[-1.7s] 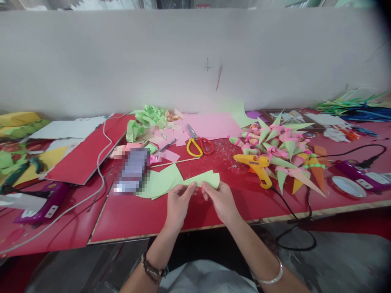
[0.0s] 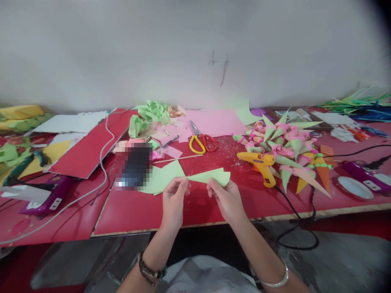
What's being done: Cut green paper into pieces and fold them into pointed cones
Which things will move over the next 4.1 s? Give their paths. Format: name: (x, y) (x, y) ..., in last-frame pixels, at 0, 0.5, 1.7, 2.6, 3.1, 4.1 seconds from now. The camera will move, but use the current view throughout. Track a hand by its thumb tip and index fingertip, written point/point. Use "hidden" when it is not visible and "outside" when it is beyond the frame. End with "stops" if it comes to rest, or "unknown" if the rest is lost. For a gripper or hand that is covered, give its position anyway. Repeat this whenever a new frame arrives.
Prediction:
small green paper cone: (211, 177) (211, 176) (209, 178) (208, 173) (199, 138) (194, 150)
left hand: (187, 180)/(188, 186) (188, 182)/(189, 177) (178, 180)/(180, 186) (169, 170)/(171, 189) (188, 150)/(181, 161) (176, 146)/(173, 160)
right hand: (209, 179)/(208, 184) (209, 179)/(210, 186) (207, 181)/(210, 191) (207, 176)/(210, 185) (191, 145)/(193, 152) (187, 154)/(191, 163)

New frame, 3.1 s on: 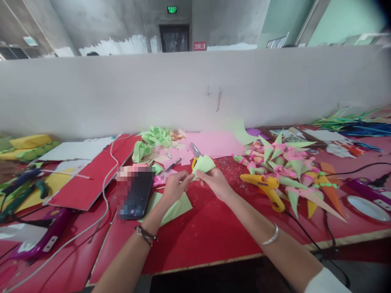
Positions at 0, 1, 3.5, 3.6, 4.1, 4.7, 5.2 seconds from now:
small green paper cone: (203, 164) (199, 176) (170, 164) (164, 163) (166, 164) (172, 168) (172, 170)
scissors with yellow and red handles: (198, 155) (198, 155) (211, 173) (209, 175) (207, 183) (206, 187) (207, 188)
left hand: (193, 176)/(187, 188) (181, 172)/(178, 186) (171, 166)/(171, 166) (166, 164)/(165, 164) (167, 167)/(166, 169) (173, 170)/(171, 176) (174, 170)/(170, 180)
right hand: (196, 171)/(199, 178) (192, 180)/(197, 189) (204, 177)/(202, 179) (201, 187)/(201, 178) (200, 199)/(204, 184) (202, 196)/(204, 191) (202, 196)/(210, 194)

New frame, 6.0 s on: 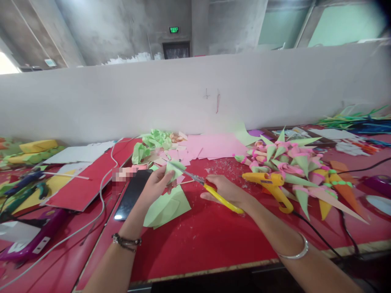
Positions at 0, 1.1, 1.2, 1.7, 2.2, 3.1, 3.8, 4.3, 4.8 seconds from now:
small green paper cone: (175, 170) (186, 187) (190, 207) (190, 207) (190, 207) (177, 186) (136, 192) stops
scissors with yellow and red handles: (205, 184) (211, 167) (212, 166) (211, 168) (211, 168) (206, 174) stops
green paper sector: (172, 206) (172, 206) (172, 206) (172, 206) (172, 206) (172, 206) (157, 204) (159, 196) (173, 200)
left hand: (176, 170)/(173, 178) (192, 193)/(192, 183) (193, 194)/(191, 181) (184, 178)/(183, 182) (173, 136)/(170, 132) (175, 188)/(169, 199) (133, 193)/(128, 184) (147, 207)/(148, 196) (166, 206)/(159, 221)
right hand: (200, 195)/(207, 191) (205, 176)/(214, 180) (205, 176)/(214, 179) (204, 177)/(210, 179) (207, 177)/(212, 178) (208, 181)/(213, 179) (166, 219)/(163, 195) (172, 207)/(169, 214) (190, 186)/(189, 186)

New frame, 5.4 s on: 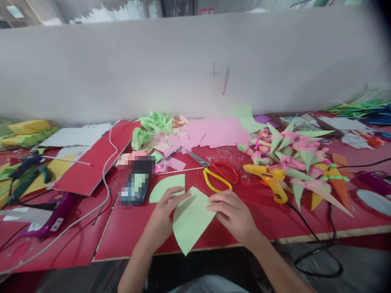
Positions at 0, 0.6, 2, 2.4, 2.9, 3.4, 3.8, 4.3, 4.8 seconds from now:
green paper sector: (192, 218) (197, 205) (196, 206) (196, 205) (196, 202) (195, 206) (197, 207) (198, 198) (208, 229)
left hand: (183, 209)/(192, 199) (191, 220)/(195, 219) (190, 213)/(187, 215) (186, 210)/(179, 220) (187, 219)/(204, 213) (172, 233)/(192, 221) (162, 234)/(178, 222) (191, 215)/(195, 208) (196, 223)/(207, 220)
right hand: (215, 207)/(207, 212) (214, 218)/(210, 218) (211, 212)/(213, 215) (211, 211)/(215, 216) (212, 210)/(214, 214) (213, 211)/(215, 213) (218, 211)/(214, 211) (210, 210)/(206, 211) (219, 223)/(207, 219)

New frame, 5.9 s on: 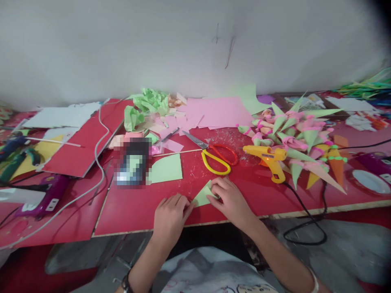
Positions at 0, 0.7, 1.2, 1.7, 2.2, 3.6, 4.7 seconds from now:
green paper sector: (204, 195) (207, 194) (207, 197) (202, 195) (194, 195) (193, 191) (202, 189)
left hand: (192, 202)/(185, 211) (189, 205)/(199, 197) (200, 220)/(205, 201) (192, 204)/(193, 181) (195, 207)/(192, 205) (178, 221)/(196, 206) (200, 216)/(201, 195)
right hand: (210, 194)/(213, 200) (217, 196)/(218, 193) (219, 200)/(212, 204) (218, 178)/(204, 183) (206, 197)/(203, 193) (207, 188)/(209, 190) (218, 201)/(201, 197)

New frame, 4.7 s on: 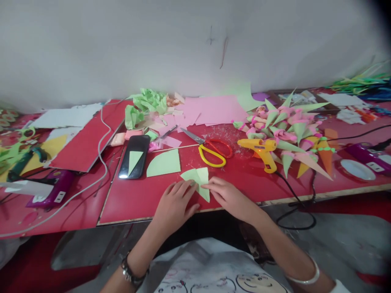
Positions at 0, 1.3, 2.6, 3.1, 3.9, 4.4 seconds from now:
green paper sector: (199, 180) (202, 191) (207, 185) (207, 185) (203, 184) (199, 183)
left hand: (197, 204)/(198, 186) (187, 198)/(184, 204) (192, 216)/(196, 196) (192, 213)/(194, 191) (195, 219)/(202, 195) (194, 207)/(200, 191)
right hand: (213, 190)/(197, 187) (200, 190)/(206, 190) (214, 187)/(218, 181) (212, 188)/(211, 176) (234, 181)/(224, 185) (257, 160)/(265, 153)

